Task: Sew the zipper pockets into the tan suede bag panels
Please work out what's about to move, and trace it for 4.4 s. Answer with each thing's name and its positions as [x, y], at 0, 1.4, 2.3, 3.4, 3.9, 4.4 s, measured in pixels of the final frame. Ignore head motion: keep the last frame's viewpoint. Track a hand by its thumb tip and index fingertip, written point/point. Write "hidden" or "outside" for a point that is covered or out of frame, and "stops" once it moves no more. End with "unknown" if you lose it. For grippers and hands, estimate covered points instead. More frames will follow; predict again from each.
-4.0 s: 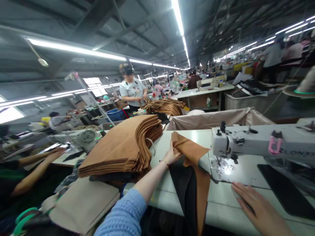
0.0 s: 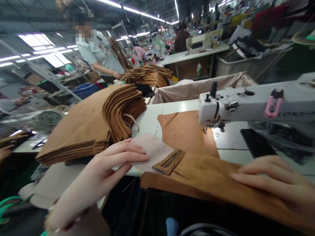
suede zipper pocket piece with grey lining: [185, 167] [176, 156] [177, 153] stops
left hand: [137, 164]/[147, 159] [193, 136]/[188, 138] [194, 135]/[189, 137] [198, 134]/[195, 135] [199, 134]/[196, 135] [201, 133]/[202, 135]
right hand: [259, 187]/[240, 178] [214, 176]/[202, 168] [218, 175]/[205, 164] stops

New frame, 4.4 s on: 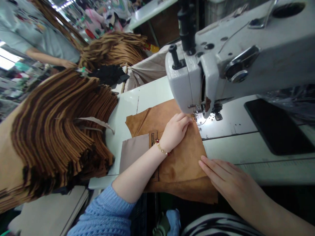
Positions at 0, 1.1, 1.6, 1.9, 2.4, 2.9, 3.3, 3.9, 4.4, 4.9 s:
suede zipper pocket piece with grey lining: [162, 156] [161, 151] [161, 150] [161, 149] [160, 146] [160, 147] [161, 148] [159, 147] [159, 139] [157, 128]
left hand: [190, 122]/[191, 124] [189, 132]/[197, 123] [190, 132]/[198, 124] [190, 133]/[199, 125] [188, 128]/[195, 124] [190, 149]/[197, 144] [196, 160]/[203, 145] [199, 157]/[203, 141] [196, 148]/[200, 133] [191, 135]/[197, 125]
right hand: [219, 178]/[201, 165] [214, 179]/[201, 163] [214, 176]/[201, 160] [219, 177]/[201, 162] [213, 169]/[199, 155] [211, 166]/[199, 154] [221, 196]/[211, 185] [216, 184]/[204, 169] [214, 172]/[202, 160] [207, 153]/[196, 144]

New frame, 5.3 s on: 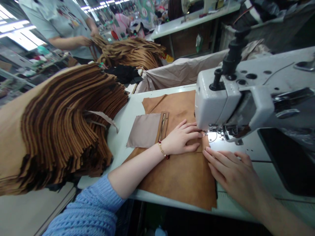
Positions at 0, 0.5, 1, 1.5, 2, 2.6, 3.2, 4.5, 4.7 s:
tan suede bag panel: [173, 144] [172, 143] [173, 142] [174, 142] [173, 141] [173, 130] [173, 132] [194, 181] [195, 179]
suede zipper pocket piece with grey lining: [166, 130] [167, 131] [168, 131] [168, 132] [167, 129] [167, 121] [167, 121] [190, 188] [189, 188]
left hand: [199, 146]/[204, 137] [201, 156]/[202, 147] [197, 153]/[202, 150] [196, 156]/[206, 151] [193, 152]/[207, 148] [193, 141]/[204, 137] [193, 141]/[205, 138] [195, 158]/[195, 142] [179, 150]/[177, 134]
right hand: [213, 164]/[203, 152] [212, 177]/[205, 163] [212, 178]/[205, 163] [212, 180]/[205, 163] [211, 177]/[205, 159] [211, 159]/[204, 145] [212, 158]/[204, 145] [238, 167]/[224, 153] [237, 167]/[224, 152]

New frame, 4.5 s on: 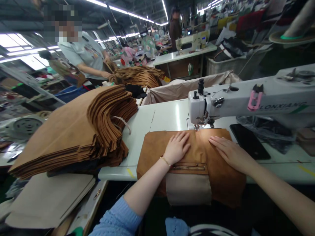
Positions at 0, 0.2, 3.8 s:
tan suede bag panel: [191, 163] [191, 162] [191, 151]
suede zipper pocket piece with grey lining: [188, 168] [187, 168] [184, 151]
left hand: [190, 146]/[190, 136] [179, 143]/[177, 132] [194, 166]/[189, 174]
right hand: [218, 149]/[209, 141] [218, 149]/[210, 141] [240, 185]/[234, 178]

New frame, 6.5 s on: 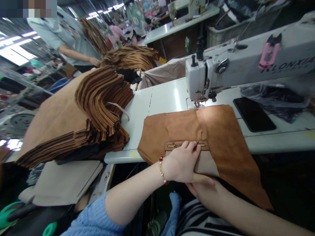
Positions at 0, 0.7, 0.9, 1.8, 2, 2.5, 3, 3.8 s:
tan suede bag panel: [197, 139] [192, 135] [193, 136] [193, 135] [193, 135] [193, 133] [194, 131] [195, 131]
left hand: [215, 185]/[202, 148] [206, 173]/[206, 154] [214, 175]/[217, 165] [196, 159]/[202, 147] [195, 158]/[198, 148] [194, 156]/[200, 152] [193, 157]/[203, 145] [195, 159]/[204, 147]
right hand: [190, 181]/[179, 174] [215, 151]/[202, 146] [209, 151]/[202, 145] [209, 142]/[203, 142] [209, 143]/[203, 143] [210, 145]/[205, 144] [213, 157]/[208, 146] [222, 156]/[211, 146]

